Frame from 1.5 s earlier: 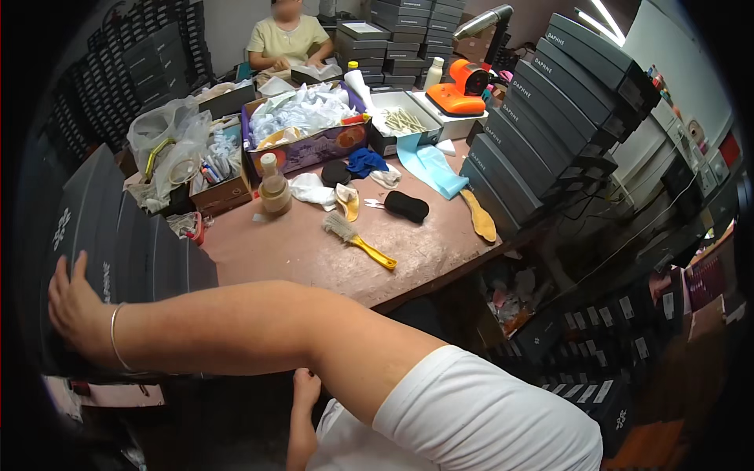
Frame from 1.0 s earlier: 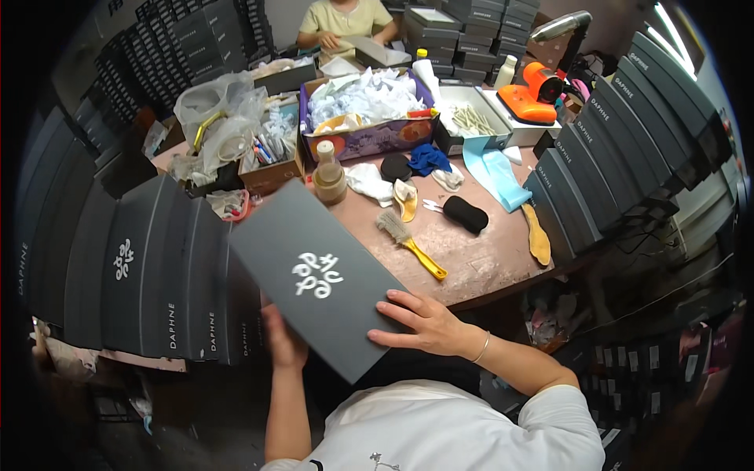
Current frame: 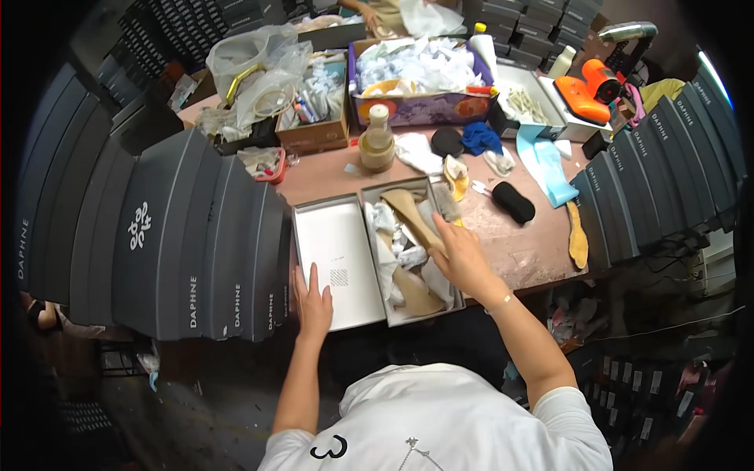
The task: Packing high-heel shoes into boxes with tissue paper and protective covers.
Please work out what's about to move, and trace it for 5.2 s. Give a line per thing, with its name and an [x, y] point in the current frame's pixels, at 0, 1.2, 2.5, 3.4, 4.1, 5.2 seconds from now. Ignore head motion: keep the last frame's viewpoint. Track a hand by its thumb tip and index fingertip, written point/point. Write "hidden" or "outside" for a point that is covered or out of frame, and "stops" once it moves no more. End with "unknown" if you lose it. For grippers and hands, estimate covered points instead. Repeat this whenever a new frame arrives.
beige high-heel shoe with buckle: [411, 217] [438, 226] [393, 301] [388, 310] [376, 309] [332, 306]
white toe insert: hidden [432, 225] [387, 285] hidden hidden hidden
translucent white shoe cover: [437, 278] [475, 264] [383, 229] [361, 245] [366, 246] [402, 206]
white tissue paper wad: [412, 257] [401, 267] [423, 248] [423, 248] hidden hidden
left hand: [326, 288]/[312, 263] [409, 302]/[396, 290] [361, 280]/[394, 276] [364, 291]/[375, 279] [353, 283]/[382, 276] [332, 296]/[370, 318]
right hand: [426, 254]/[430, 218] [449, 223]/[440, 210] [392, 313]/[390, 294] [381, 293]/[384, 285] [389, 273]/[391, 267] [418, 304]/[416, 296]

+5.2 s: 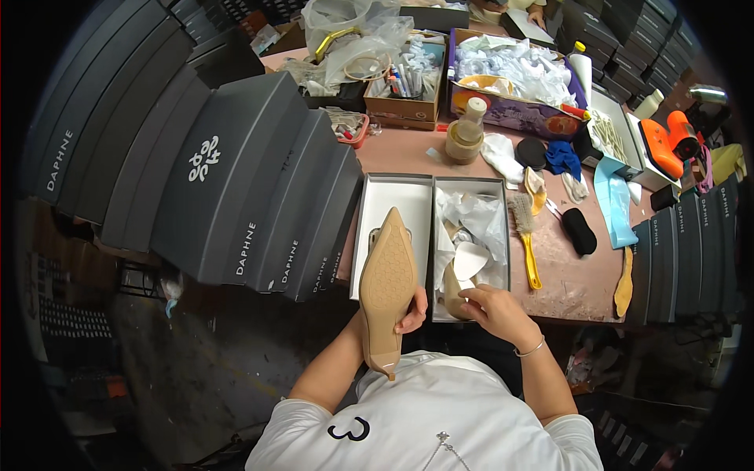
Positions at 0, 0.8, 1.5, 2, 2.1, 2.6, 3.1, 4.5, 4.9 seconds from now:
beige high-heel shoe with buckle: [388, 288] [388, 232] stops
beige high-heel shoe with buckle: [459, 286] [442, 253] [441, 259] [440, 258] [436, 263] [427, 257] [417, 274] [433, 271] [437, 274]
beige and white wiping cloth: [535, 188] [535, 188] [535, 188] [535, 188] [535, 188] [535, 188] [535, 188] [519, 191] [505, 117]
white toe insert: [470, 259] [459, 245] hidden hidden hidden hidden hidden hidden hidden
crumpled white tissue paper: hidden hidden hidden [441, 225] [438, 233] [438, 245] [468, 253] stops
left hand: [389, 278]/[421, 309] [429, 240]/[455, 242] [430, 248]/[430, 233] [415, 245]/[428, 235] [417, 248]/[425, 237] [409, 252]/[406, 234] [405, 267]/[424, 272] [425, 237]/[452, 235] [431, 237]/[460, 246]
right hand: [466, 306]/[466, 297] [451, 329]/[461, 312] [452, 295]/[446, 260] [444, 256]/[441, 238] [439, 260]/[438, 244] [447, 240]/[456, 243] [468, 244]/[465, 236] [519, 184]/[507, 182] [499, 124]/[498, 106]

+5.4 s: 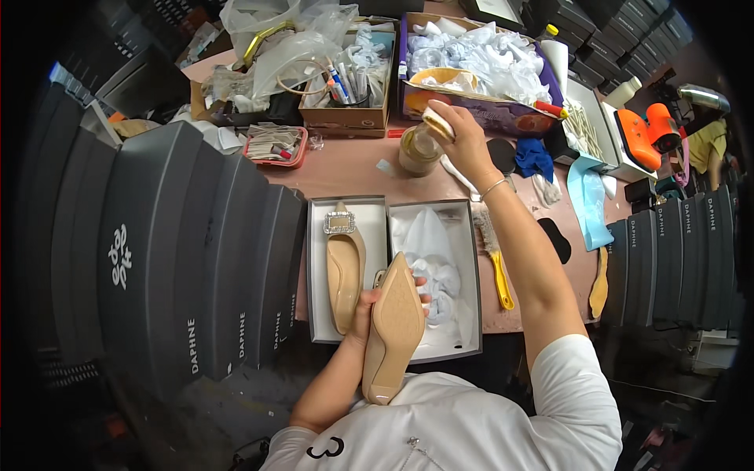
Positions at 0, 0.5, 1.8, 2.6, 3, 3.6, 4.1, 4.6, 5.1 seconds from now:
beige high-heel shoe with buckle: [345, 267] [345, 267] [345, 267] [345, 267] [345, 267] [342, 254] [397, 359] [387, 372] [385, 370]
beige high-heel shoe with buckle: [394, 329] [393, 334] [396, 377] [398, 366] [395, 372] [443, 299] stops
beige and white wiping cloth: [438, 124] [505, 136] [375, 385] [382, 392] [388, 307] [491, 299] [469, 275] [386, 372] [355, 385]
clear plastic bottle with white cap: [424, 141] [454, 139] [428, 144] stops
left hand: [376, 289]/[409, 269] [381, 285]/[407, 264] [377, 320]/[398, 302] [368, 316]/[403, 309] [368, 309]/[401, 306] [363, 281]/[330, 235] [376, 395]/[396, 338] [382, 319]/[414, 313] [371, 321]/[403, 311]
right hand: [440, 130]/[440, 102] [491, 137]/[504, 118] [399, 346]/[398, 335] [399, 364]/[399, 352] [388, 344]/[391, 333] [503, 279]/[487, 280] [465, 280]/[457, 266] [410, 350]/[406, 335] [390, 353]/[380, 342]

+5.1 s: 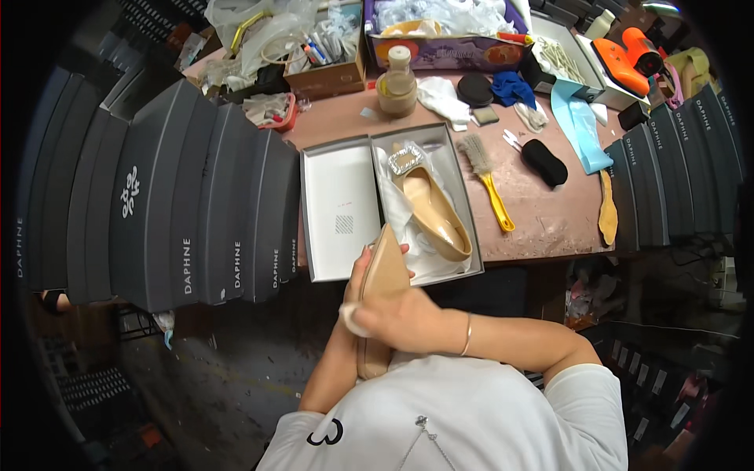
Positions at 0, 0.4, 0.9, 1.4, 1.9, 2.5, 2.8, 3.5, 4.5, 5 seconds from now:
beige high-heel shoe with buckle: [381, 297] [376, 300] [378, 300] [375, 302] [376, 291] [379, 284] [347, 265] [343, 213] [340, 198] [340, 198]
beige high-heel shoe with buckle: [428, 205] [428, 205] [428, 205] [428, 205] [428, 205] [428, 205] [423, 191] [509, 181] stops
beige and white wiping cloth: [352, 318] [376, 229] [387, 242] [375, 256] [368, 268] [454, 158] [479, 191] stops
translucent white shoe cover: [410, 163] [410, 163] [410, 163] [410, 163] [410, 163] [410, 163] [410, 163] [410, 163] [401, 207] [472, 155]
crumpled white tissue paper: [429, 205] [429, 205] [429, 205] [429, 205] [429, 205] [429, 205] [429, 205] [429, 205] [470, 162] [490, 142]
left hand: [361, 245]/[395, 236] [356, 247]/[393, 239] [358, 247]/[391, 237] [356, 249]/[391, 237] [349, 232]/[380, 221] [346, 244]/[399, 228] [328, 243]/[356, 233] [336, 214]/[326, 204] [382, 209]/[369, 175] [423, 235]/[418, 219]
right hand: [384, 278]/[371, 265] [388, 277]/[385, 270] [395, 281]/[392, 271] [386, 263]/[382, 248] [385, 297]/[374, 291] [452, 177]/[453, 158] [430, 254]/[439, 224] [431, 213]/[431, 183] [416, 212]/[403, 198] [487, 153]/[489, 140]

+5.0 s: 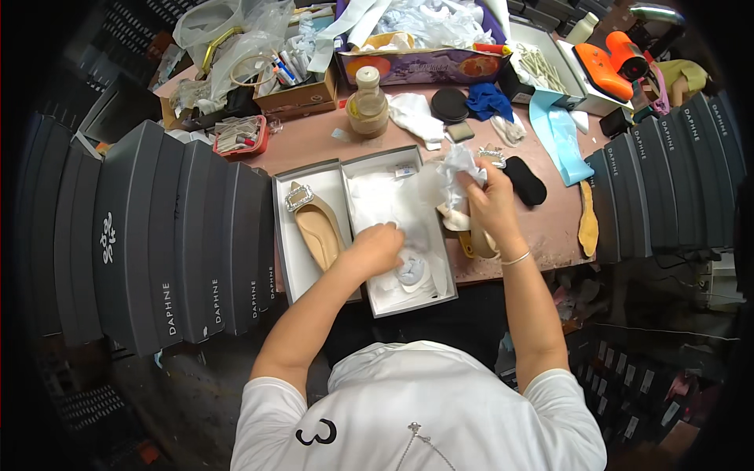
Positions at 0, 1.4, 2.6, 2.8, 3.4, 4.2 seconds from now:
beige high-heel shoe with buckle: [316, 230] [316, 230] [317, 250] [312, 242] stops
white toe insert: hidden [373, 252] [309, 233] stops
translucent white shoe cover: [445, 183] [383, 183] stops
crumpled white tissue paper: [464, 167] hidden [403, 217] [394, 212] [390, 245] [394, 268]
left hand: [398, 261]/[393, 244] [355, 253]/[366, 249] [314, 254]/[300, 239] [332, 260]/[307, 232] [379, 252]/[371, 251] [344, 259]/[351, 265]
right hand: [461, 178]/[463, 165] [385, 262]/[387, 229] [410, 223]/[408, 209] [408, 219]/[407, 214] [404, 253]/[399, 246] [413, 282]/[406, 251]

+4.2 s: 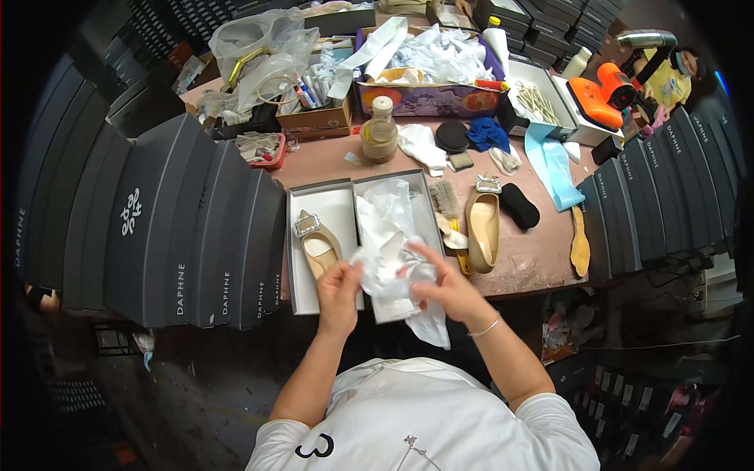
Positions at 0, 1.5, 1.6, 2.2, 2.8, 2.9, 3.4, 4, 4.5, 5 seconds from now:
beige high-heel shoe with buckle: [318, 248] [318, 248] [318, 248] [318, 248] [318, 248] [318, 248] [318, 248] [318, 248] [318, 248] [328, 297]
white toe insert: [315, 246] [315, 246] [315, 246] [315, 246] [315, 246] [315, 246] [315, 246] [315, 246] [315, 246] [329, 279]
translucent white shoe cover: [389, 206] [389, 206] [389, 206] [386, 208] [417, 246] [419, 260] [438, 231] [414, 215] [402, 229] [419, 245]
left hand: [353, 266]/[359, 272] [394, 257]/[406, 247] [398, 257]/[410, 247] [420, 269]/[413, 245] [383, 227]/[390, 215] [363, 232]/[370, 222] [331, 274]/[308, 249] [387, 217]/[393, 188] [313, 228]/[304, 213] [321, 325]/[324, 291]
right hand: [416, 289]/[411, 262] [572, 309]/[576, 305] [577, 310]/[583, 306] [393, 210]/[405, 210] [455, 245]/[454, 222] [457, 257]/[451, 238] [464, 210]/[467, 218] [413, 198]/[423, 211] [428, 212]/[420, 201] [418, 208]/[427, 219]

